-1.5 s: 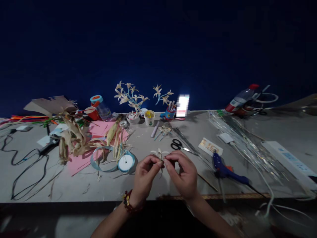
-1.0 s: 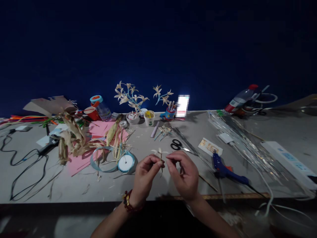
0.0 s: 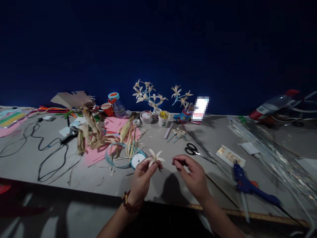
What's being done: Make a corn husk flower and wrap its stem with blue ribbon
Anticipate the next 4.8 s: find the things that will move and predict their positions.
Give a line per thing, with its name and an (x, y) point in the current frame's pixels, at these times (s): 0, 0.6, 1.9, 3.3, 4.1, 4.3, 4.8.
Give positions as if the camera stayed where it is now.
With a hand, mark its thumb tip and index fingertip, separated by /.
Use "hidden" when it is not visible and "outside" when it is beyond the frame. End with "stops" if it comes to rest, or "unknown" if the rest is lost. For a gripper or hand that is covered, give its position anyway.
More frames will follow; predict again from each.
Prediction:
white corn husk flower: (156, 158) (75, 168) (113, 171) (164, 180) (176, 166) stops
light blue ribbon with its spool: (137, 160) (137, 160) (133, 156) (150, 165) (146, 164) stops
left hand: (157, 164)/(160, 167) (87, 168)/(85, 170) (116, 169)/(118, 169) (165, 183)/(163, 182) (177, 174)/(174, 177) stops
right hand: (176, 162)/(174, 162) (153, 162)/(151, 162) (138, 148)/(140, 137) (213, 173)/(210, 171) (188, 179)/(186, 172) (182, 179)/(182, 177) (187, 176)/(184, 175)

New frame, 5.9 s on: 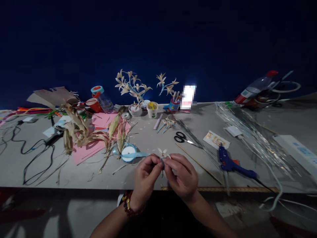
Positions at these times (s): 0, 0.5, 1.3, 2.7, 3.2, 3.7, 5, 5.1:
right hand: (167, 164)/(162, 162) (169, 166)/(163, 163) (168, 166)/(164, 163) (168, 162)/(167, 164) (169, 163)/(170, 163) stops

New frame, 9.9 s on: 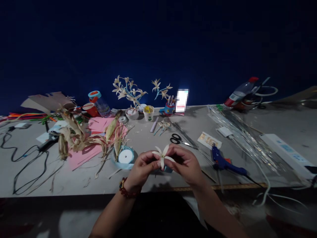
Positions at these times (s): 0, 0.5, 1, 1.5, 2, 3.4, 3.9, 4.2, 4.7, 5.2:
white corn husk flower: (162, 156) (165, 150) (163, 149) (162, 150) (158, 150) (163, 158) (167, 153) (171, 150) (168, 152) (168, 152)
light blue ribbon with its spool: (126, 158) (126, 157) (126, 157) (126, 158) (131, 157) (138, 156) (138, 156) (134, 155) (128, 157) (126, 157)
blue hot glue gun: (224, 164) (224, 164) (224, 164) (224, 164) (224, 164) (228, 157) (257, 148) (258, 165) (211, 184) (206, 183)
left hand: (162, 162)/(162, 163) (163, 159)/(162, 158) (162, 156)/(162, 156) (160, 156)/(159, 156) (160, 158)/(159, 163) (165, 164)/(164, 168) (169, 162)/(167, 164) (173, 160)/(170, 164) (171, 160)/(168, 162) (169, 161)/(167, 162)
right hand: (163, 160)/(167, 163) (167, 154)/(168, 159) (165, 153)/(165, 159) (165, 156)/(164, 159) (182, 170)/(177, 167) (230, 165)/(222, 153) (246, 152)/(237, 150) (239, 169)/(227, 167) (203, 190)/(198, 175) (201, 189)/(198, 181)

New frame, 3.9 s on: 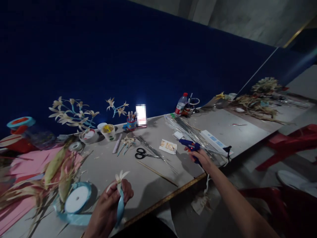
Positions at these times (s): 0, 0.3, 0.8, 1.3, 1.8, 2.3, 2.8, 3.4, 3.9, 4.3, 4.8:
white corn husk flower: (120, 179) (123, 175) (119, 178) (119, 178) (120, 178) (120, 177) (119, 177) (118, 178) (117, 177) (118, 172) (107, 175)
light blue ribbon with its spool: (78, 200) (70, 203) (61, 209) (58, 210) (59, 209) (58, 209) (59, 209) (56, 211) (69, 203) (64, 206) (55, 212)
blue hot glue gun: (192, 146) (191, 163) (155, 201) (152, 201) (153, 201) (152, 200) (151, 201) (150, 201) (174, 159) (176, 161) (162, 168)
left hand: (120, 190)/(121, 192) (123, 188)/(124, 191) (120, 189)/(121, 190) (118, 191)/(120, 191) (119, 190)/(121, 188) (119, 189)/(120, 189) (118, 189)/(120, 189) (118, 189)/(120, 191) (118, 187)/(119, 191) (118, 180)/(119, 184) (108, 183)/(108, 184)
right hand: (189, 151)/(185, 150) (183, 170)/(177, 170) (152, 209)/(148, 194) (149, 210)/(151, 200) (152, 212)/(151, 197) (152, 211)/(151, 195) (149, 208)/(151, 197) (150, 205)/(151, 193) (179, 164)/(175, 157) (180, 163)/(174, 154) (110, 185)/(110, 186)

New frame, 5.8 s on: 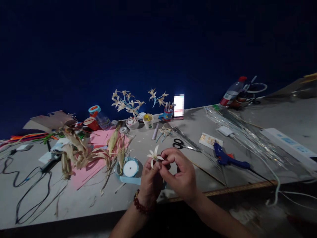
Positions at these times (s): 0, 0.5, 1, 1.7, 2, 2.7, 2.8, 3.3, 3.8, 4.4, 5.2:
white corn husk flower: (155, 156) (153, 159) (154, 159) (154, 159) (154, 158) (154, 159) (154, 159) (154, 158) (153, 160) (154, 164) (162, 156)
right hand: (164, 163)/(166, 168) (162, 164)/(165, 169) (159, 166)/(160, 162) (160, 165)/(162, 166) (162, 165)/(162, 165) (162, 163)/(163, 164) (162, 163)/(162, 164) (162, 163)/(162, 164) (159, 164)/(162, 164) (158, 169)/(159, 168) (163, 162)/(164, 158)

